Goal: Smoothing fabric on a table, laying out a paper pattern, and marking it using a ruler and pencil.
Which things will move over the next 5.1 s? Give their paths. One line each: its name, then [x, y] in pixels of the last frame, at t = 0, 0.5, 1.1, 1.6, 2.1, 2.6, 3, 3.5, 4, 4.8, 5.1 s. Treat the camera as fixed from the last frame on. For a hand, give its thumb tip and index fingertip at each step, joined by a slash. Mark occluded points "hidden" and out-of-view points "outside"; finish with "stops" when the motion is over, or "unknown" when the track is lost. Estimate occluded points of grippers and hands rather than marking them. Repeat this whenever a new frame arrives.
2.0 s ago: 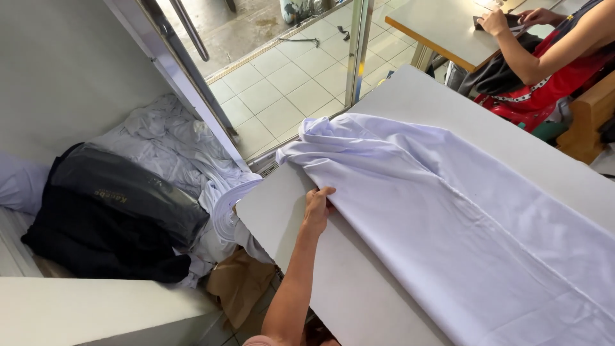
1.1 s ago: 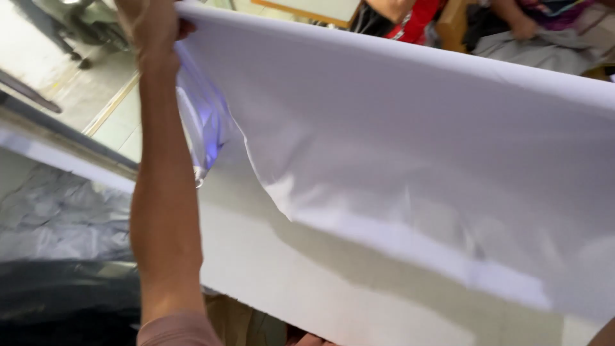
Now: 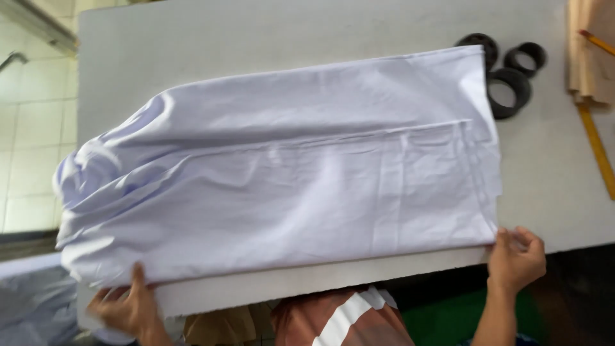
white satin fabric: [293, 168] [311, 164] [317, 156] [328, 157] [318, 157] [315, 162] stops
left hand: [138, 262]/[109, 288] [267, 179]/[250, 154] [266, 143]/[258, 150] [274, 140]/[270, 144] [274, 171]/[269, 164] [243, 136]/[240, 137] [253, 135]/[249, 134] [258, 218]/[230, 190] [262, 210]/[232, 181] [245, 234]/[201, 217] [306, 242]/[270, 210]
right hand: [504, 231]/[518, 229] [438, 190]/[461, 166] [463, 133]/[472, 134] [472, 131]/[484, 124] [408, 166]/[431, 136] [413, 145]/[431, 123] [411, 146]/[431, 120] [411, 184]/[429, 148] [417, 179]/[435, 141] [460, 224]/[478, 186] [455, 254]/[469, 216]

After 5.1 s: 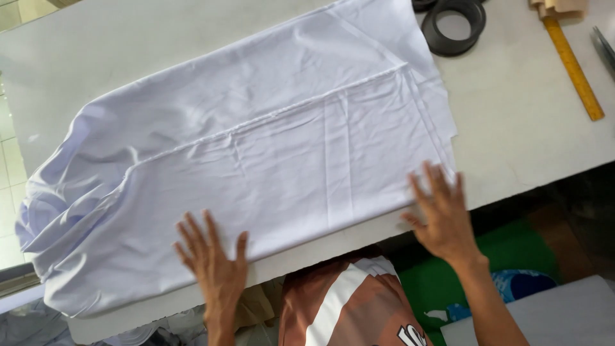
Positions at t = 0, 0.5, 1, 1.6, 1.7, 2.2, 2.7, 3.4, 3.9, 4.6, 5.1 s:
white satin fabric: [255, 144] [255, 144] [258, 141] [263, 146] [262, 149] [259, 152] [259, 152] [264, 150] [268, 141] stops
left hand: [245, 234]/[202, 209] [301, 226]/[272, 195] [325, 217]/[304, 197] [374, 221]/[373, 216] [371, 218]/[370, 216] [364, 242]/[350, 217] [314, 264]/[287, 236] [391, 213]/[388, 206] [423, 197]/[425, 194] stops
right hand: [400, 217]/[410, 174] [429, 206]/[441, 178] [443, 185]/[459, 185] [445, 183]/[462, 183] [448, 183]/[463, 172] [416, 234]/[412, 196] [429, 228]/[433, 188] [453, 178]/[464, 180] [441, 196]/[453, 190] [444, 183]/[465, 175] [444, 207]/[441, 188]

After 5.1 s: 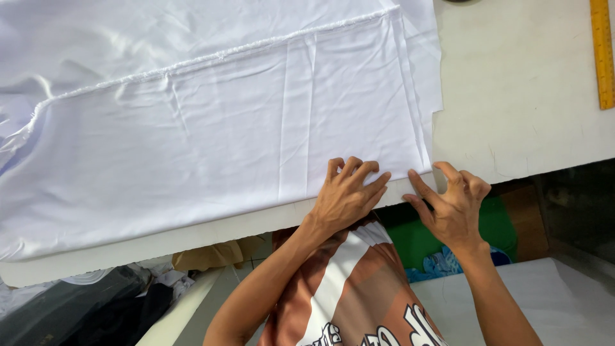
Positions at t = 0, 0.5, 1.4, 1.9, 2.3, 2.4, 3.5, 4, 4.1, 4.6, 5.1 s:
white satin fabric: [211, 91] [211, 91] [212, 89] [202, 95] [202, 95] [202, 95] [202, 95] [202, 95] [202, 95] [191, 92] [191, 90]
left hand: [386, 185]/[385, 177] [383, 207]/[385, 178] [381, 205]/[389, 176] [378, 204]/[383, 177] [367, 210]/[368, 181] [350, 215]/[351, 185] [225, 250]/[223, 213] [185, 242]/[179, 226] [184, 241]/[179, 226] [181, 220]/[182, 230] [185, 221]/[179, 219]
right hand: [407, 194]/[408, 172] [430, 176]/[436, 163] [410, 171]/[428, 180] [408, 187]/[400, 177] [383, 198]/[390, 180] [382, 199]/[390, 179] [383, 194]/[394, 185] [387, 194]/[394, 184] [387, 195]/[394, 185] [388, 193]/[391, 184] [394, 178]/[400, 176]

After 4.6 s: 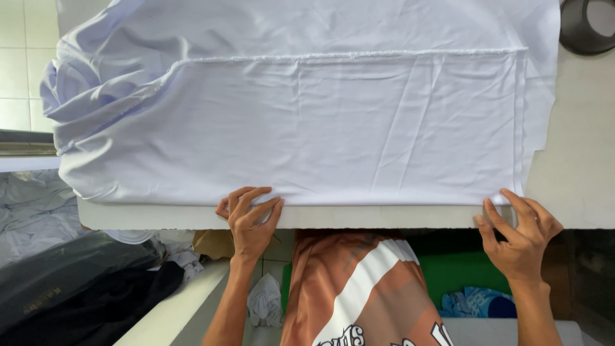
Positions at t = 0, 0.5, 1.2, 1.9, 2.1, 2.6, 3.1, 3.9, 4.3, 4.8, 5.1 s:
white satin fabric: [307, 82] [313, 80] [323, 78] [316, 77] [314, 83] stops
left hand: [279, 197]/[281, 205] [281, 198]/[275, 196] [274, 155]/[272, 153] [312, 58]/[305, 53] [324, 75]/[323, 77] [381, 194]/[377, 144] [380, 201]/[375, 147] [381, 196]/[377, 147] [382, 197]/[377, 147] [382, 197]/[376, 147] [369, 192]/[364, 147]
right hand: [479, 212]/[483, 205] [490, 199]/[495, 199] [519, 169]/[525, 169] [483, 48]/[491, 46] [457, 94]/[472, 77] [398, 171]/[420, 136] [416, 194]/[449, 155] [506, 194]/[536, 185] [518, 194]/[525, 200] [510, 194]/[516, 206] [509, 195]/[523, 202]

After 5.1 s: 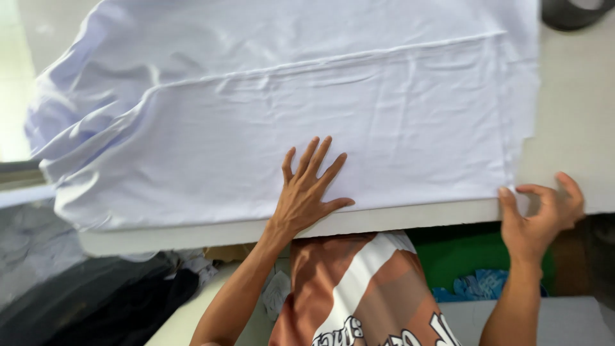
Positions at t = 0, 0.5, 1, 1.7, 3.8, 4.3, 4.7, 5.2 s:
left hand: [355, 200]/[345, 156] [305, 209]/[284, 173] [302, 206]/[282, 170] [381, 245]/[380, 243] unknown
right hand: [502, 190]/[517, 195] [504, 186]/[521, 192] [504, 185]/[523, 187] [546, 186]/[549, 181] outside outside outside outside

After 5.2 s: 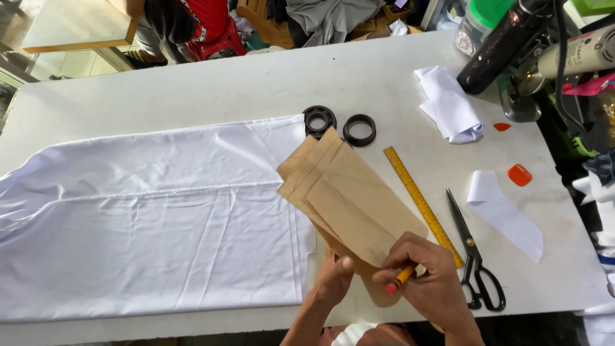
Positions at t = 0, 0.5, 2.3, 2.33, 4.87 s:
brown paper pattern: [351, 207] [310, 271] [19, 306] [19, 306] [78, 268]
orange pencil: [405, 275] [434, 184] hidden hidden [370, 209]
left hand: [354, 256]/[362, 225] [291, 264]/[294, 251] outside outside unknown
right hand: [371, 274]/[390, 270] [446, 186]/[441, 165] [239, 248]/[248, 206] [239, 248]/[248, 206] [271, 250]/[280, 252]

